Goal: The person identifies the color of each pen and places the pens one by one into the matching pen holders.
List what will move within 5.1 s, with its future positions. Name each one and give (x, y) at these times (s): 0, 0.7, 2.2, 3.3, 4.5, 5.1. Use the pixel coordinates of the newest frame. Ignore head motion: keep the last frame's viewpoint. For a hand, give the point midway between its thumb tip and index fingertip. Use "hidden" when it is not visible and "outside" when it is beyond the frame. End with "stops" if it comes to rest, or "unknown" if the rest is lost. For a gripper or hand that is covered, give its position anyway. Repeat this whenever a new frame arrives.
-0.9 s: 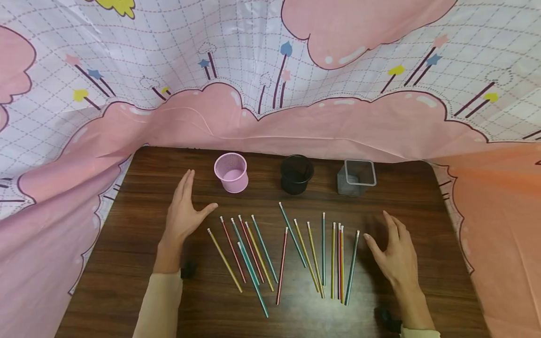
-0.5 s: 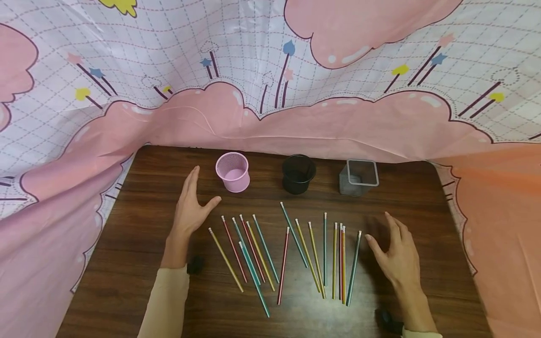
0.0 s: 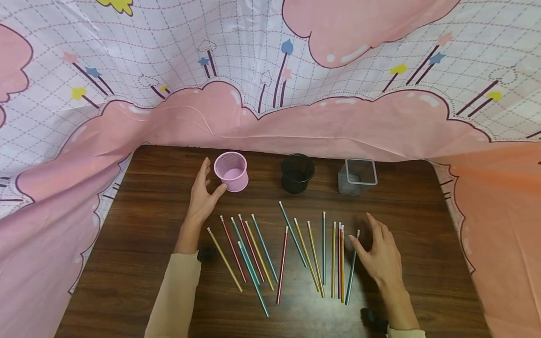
teal pencil with white eraser: (352, 268) (352, 268) (349, 259) (318, 228) (275, 179) (263, 159)
left hand: (221, 171) (230, 165) (235, 166) stops
right hand: (362, 225) (362, 230) (357, 222) (327, 196) (289, 153) (281, 135)

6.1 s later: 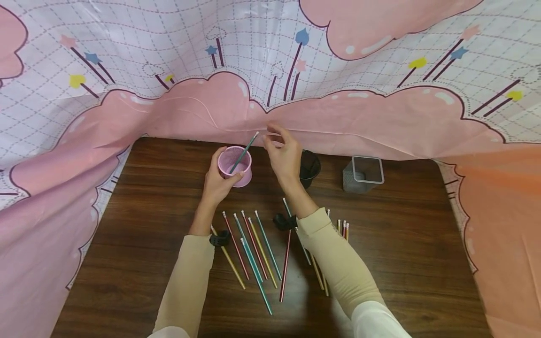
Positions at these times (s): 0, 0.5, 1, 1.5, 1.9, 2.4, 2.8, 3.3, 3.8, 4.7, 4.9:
right hand: (269, 131) (284, 138) (304, 152) (314, 157) (329, 166) (335, 170) (340, 183) (342, 193) (336, 203) (331, 212) (332, 212)

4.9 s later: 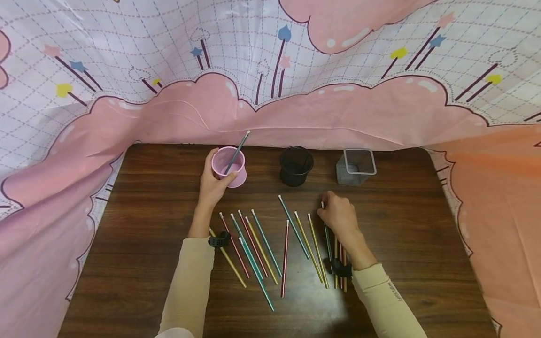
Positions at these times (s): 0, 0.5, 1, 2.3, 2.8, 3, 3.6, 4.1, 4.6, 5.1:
teal pencil with white eraser: (327, 238) (321, 223) (317, 216) (292, 176) (290, 168) (285, 165) (272, 148) (264, 144) (254, 145) (239, 153)
right hand: (327, 206) (328, 190) (327, 182) (313, 150) (314, 145) (309, 141) (293, 124) (287, 120) (274, 122) (271, 130)

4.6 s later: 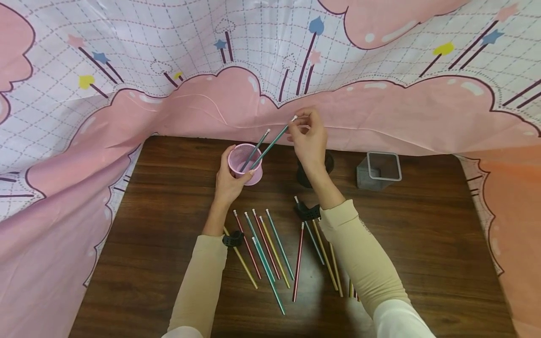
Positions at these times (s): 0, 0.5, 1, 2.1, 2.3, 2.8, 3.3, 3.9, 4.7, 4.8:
teal pencil with white eraser: (273, 143) (256, 150) stops
right hand: (295, 120) (292, 128) (299, 139) (302, 171) (304, 176) (307, 185) (308, 190) (303, 200) (307, 196) (307, 193)

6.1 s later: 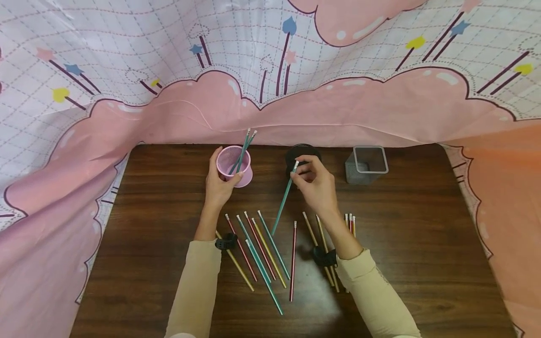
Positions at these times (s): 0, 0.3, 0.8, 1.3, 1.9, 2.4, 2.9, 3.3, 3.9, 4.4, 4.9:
teal pencil with white eraser: (285, 198) (277, 184) (270, 174) (263, 159) (262, 153) (251, 150) hidden hidden hidden hidden hidden
right hand: (298, 167) (294, 155) (292, 148) (288, 135) (290, 130) (272, 130) (273, 130) (272, 184) (271, 210) (270, 218) (272, 217)

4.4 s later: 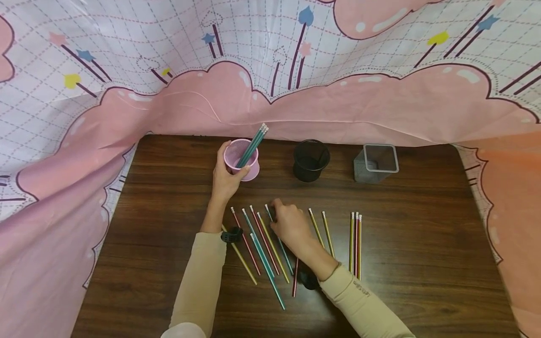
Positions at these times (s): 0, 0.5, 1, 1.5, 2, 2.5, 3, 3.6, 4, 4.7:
teal pencil with white eraser: (280, 240) (280, 240) (280, 240) (280, 240) (279, 226) (276, 216) (276, 210) (271, 197) (272, 191) (268, 171)
right hand: (276, 214) (277, 213) (278, 212) (277, 211) (278, 197) (279, 186) (281, 181) (282, 167) (283, 162) (286, 143)

